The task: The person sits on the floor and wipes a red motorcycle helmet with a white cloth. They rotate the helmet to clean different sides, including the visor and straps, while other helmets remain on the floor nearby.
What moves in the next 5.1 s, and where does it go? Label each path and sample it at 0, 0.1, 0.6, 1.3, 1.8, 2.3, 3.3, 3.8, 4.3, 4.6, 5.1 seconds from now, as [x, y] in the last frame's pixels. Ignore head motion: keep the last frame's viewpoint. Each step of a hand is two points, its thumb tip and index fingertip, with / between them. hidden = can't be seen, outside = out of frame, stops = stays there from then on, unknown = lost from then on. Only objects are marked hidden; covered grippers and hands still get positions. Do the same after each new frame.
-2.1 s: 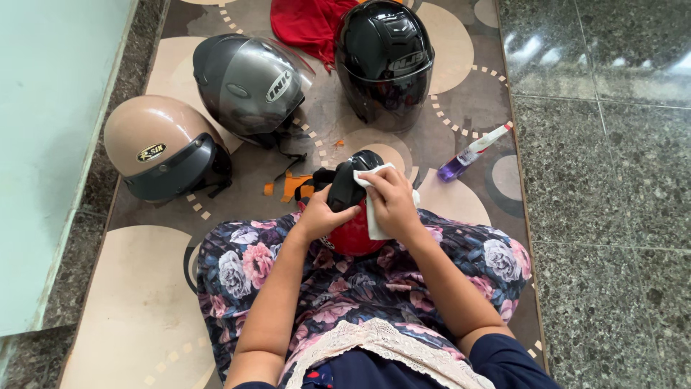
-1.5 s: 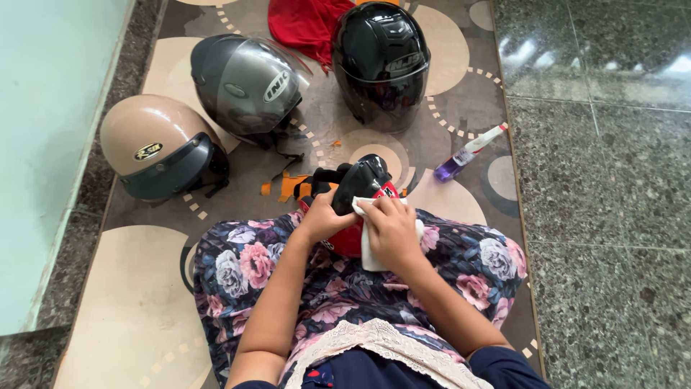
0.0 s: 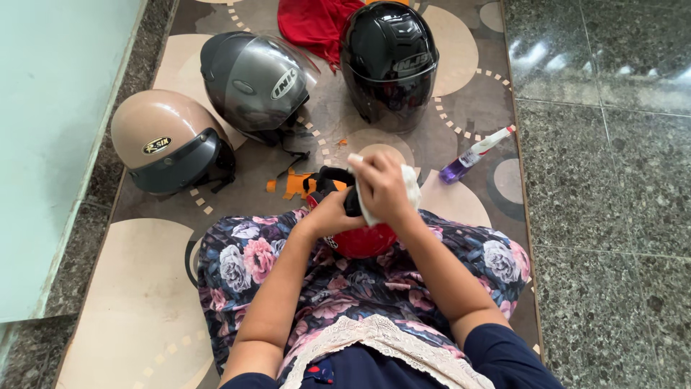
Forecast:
red helmet with black visor: [356, 216] [356, 215] [361, 211] [351, 224] [348, 220] [349, 220] [349, 225] [349, 225] [348, 223] stops
white cloth: [387, 190] [385, 179] [392, 180] [415, 210] [388, 209] [417, 212] [416, 219] [416, 218] [395, 206] [394, 190] [387, 198]
left hand: [368, 222]/[365, 199] [369, 220]/[367, 197] [359, 223]/[351, 193] [385, 214]/[369, 208] [385, 204]/[375, 182] [386, 205]/[379, 185] [385, 206]/[377, 187] [385, 208]/[377, 187] [380, 211]/[372, 188] [366, 224]/[355, 216] [359, 227]/[351, 196]
right hand: [358, 172]/[351, 160] [362, 153]/[356, 144] [392, 158]/[389, 147] [379, 202]/[378, 193] [388, 186]/[386, 178] [386, 190]/[384, 182] [387, 191]/[385, 183] [386, 191]/[385, 184] [397, 183]/[394, 175] [358, 219]/[341, 202] [391, 171]/[367, 169]

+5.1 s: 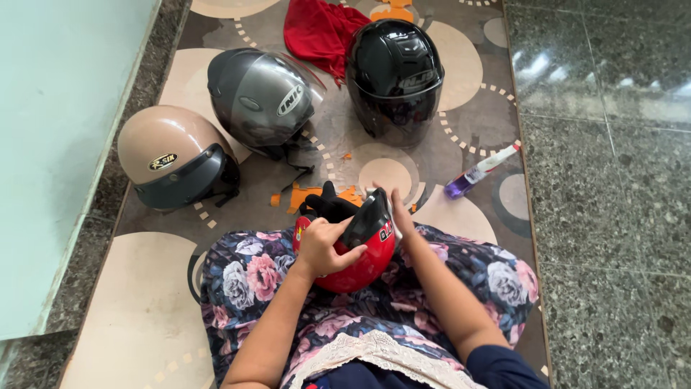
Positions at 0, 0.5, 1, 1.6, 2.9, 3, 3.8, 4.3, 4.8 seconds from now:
red helmet with black visor: [348, 244] [345, 218] [358, 224] [357, 227] [356, 215] [358, 220] [358, 197] [364, 218] [373, 215]
white cloth: [391, 214] [385, 232] [369, 180] [362, 208] [351, 209] [359, 190] [362, 216] [369, 196] [390, 180]
left hand: [364, 247]/[356, 216] [336, 226]/[320, 206] [355, 235]/[341, 215] [331, 216]/[339, 222] [316, 208]/[342, 202] [319, 211]/[346, 204] [302, 190]/[341, 183] [333, 212]/[353, 198] [357, 211]/[359, 205]
right hand: [395, 187]/[371, 185] [401, 206]/[391, 200] [356, 211]/[350, 187] [349, 223]/[343, 200] [345, 200]/[340, 176] [356, 172]/[351, 151] [343, 232]/[331, 214] [356, 185]/[343, 169] [391, 166]/[384, 160]

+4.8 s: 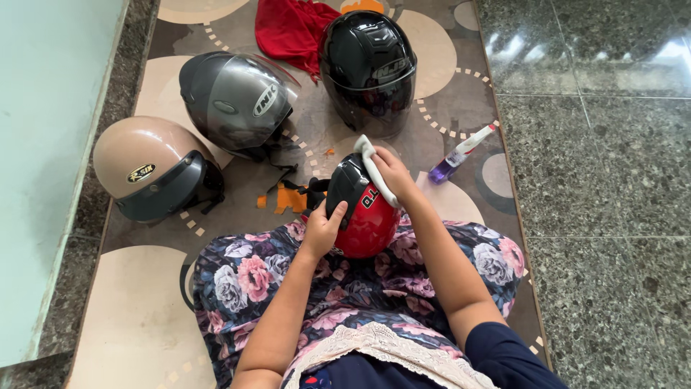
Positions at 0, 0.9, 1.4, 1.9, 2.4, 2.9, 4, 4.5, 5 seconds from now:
red helmet with black visor: [360, 206] [324, 203] [324, 202] [339, 194] [335, 187] [343, 211] [319, 211] [320, 231] [337, 205]
white cloth: [375, 171] [344, 219] [394, 197] [362, 201] [345, 222] [356, 193] [399, 206] [398, 248] [352, 243]
left hand: [343, 204]/[345, 197] [271, 210]/[295, 200] [254, 209]/[284, 187] [299, 209]/[322, 197] [284, 208]/[322, 195] [312, 221]/[327, 230] [231, 213]/[257, 183] [264, 202]/[295, 190] [318, 209]/[304, 191]
right hand: [373, 156]/[367, 151] [322, 247]/[321, 224] [401, 185]/[382, 169] [337, 210]/[345, 183] [339, 243]/[325, 228] [358, 175]/[356, 162] [398, 190]/[377, 177] [391, 218]/[367, 205] [321, 262]/[338, 252]

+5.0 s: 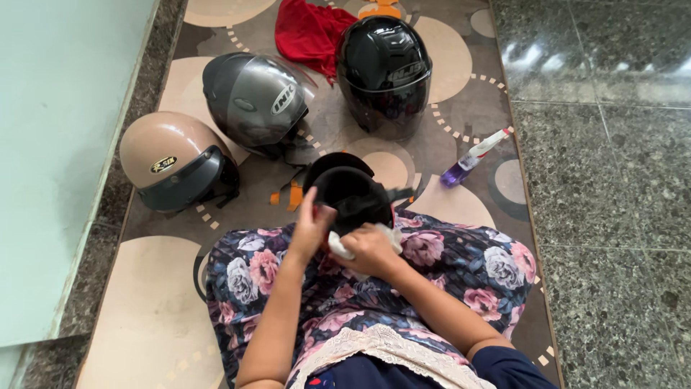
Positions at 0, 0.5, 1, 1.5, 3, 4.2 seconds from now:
red helmet with black visor: [349, 203] [350, 213] [357, 236] [361, 230] [330, 191] [340, 193]
white cloth: [362, 241] [388, 236] [381, 192] [399, 213] [337, 227] [350, 221]
left hand: [330, 207]/[317, 189] [339, 223]/[337, 201] [340, 225]/[351, 213] [330, 220]/[337, 204] [313, 188]/[336, 189] [298, 195]/[318, 187]
right hand: [331, 257]/[347, 249] [391, 224]/[392, 218] [363, 182]/[365, 172] [396, 197]/[399, 189] [330, 248]/[327, 224] [337, 246]/[332, 231]

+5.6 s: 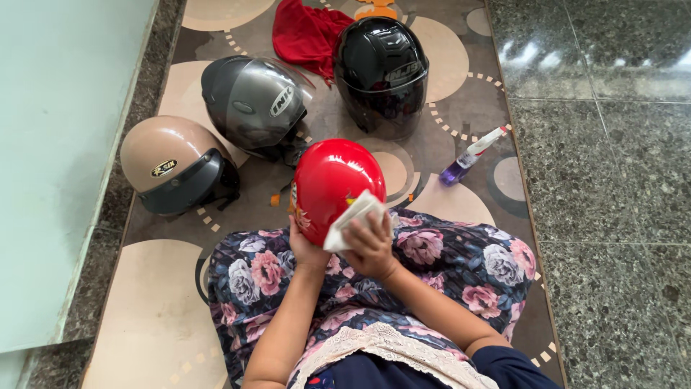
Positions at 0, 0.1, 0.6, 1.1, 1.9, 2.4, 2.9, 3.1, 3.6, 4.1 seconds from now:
red helmet with black visor: [338, 192] [338, 194] [349, 200] [341, 190] [342, 201] [341, 207] [346, 208] [348, 201] [332, 202] [349, 193]
white cloth: [356, 219] [369, 217] [399, 200] [341, 220] [346, 218] [382, 203] [368, 189] [362, 203] [359, 203] [398, 212]
left hand: [291, 215]/[312, 196] [295, 214]/[314, 196] [290, 206]/[324, 194] [297, 205]/[316, 200] [306, 186]/[308, 187] [313, 190]/[318, 194] [329, 184]/[325, 190] [334, 174]/[332, 185] [300, 175]/[314, 183] [294, 188]/[316, 185]
right hand: [342, 248]/[341, 230] [356, 245]/[358, 222] [404, 203]/[401, 178] [330, 247]/[319, 237] [331, 243]/[331, 217] [393, 180]/[388, 179] [373, 179]/[379, 162] [350, 208]/[357, 185] [357, 200]/[363, 180] [389, 177]/[372, 170]

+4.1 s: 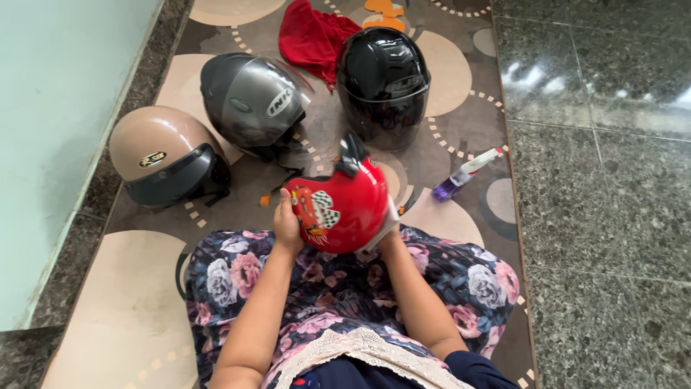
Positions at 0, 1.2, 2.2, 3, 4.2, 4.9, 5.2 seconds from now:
red helmet with black visor: [338, 201] [323, 195] [339, 201] [337, 213] [335, 216] [331, 213] [329, 213]
white cloth: [385, 225] [375, 206] [353, 221] [386, 212] [350, 190] [361, 214] [335, 219]
left hand: [282, 191]/[305, 190] [265, 198]/[295, 185] [323, 202]/[344, 199] [289, 210]/[309, 200] [302, 202]/[318, 202] [288, 200]/[309, 199] [282, 202]/[303, 199]
right hand: [380, 189]/[363, 180] [383, 200]/[375, 190] [342, 221]/[341, 205] [394, 191]/[384, 188] [343, 175]/[336, 169] [369, 199]/[367, 184] [321, 228]/[326, 205]

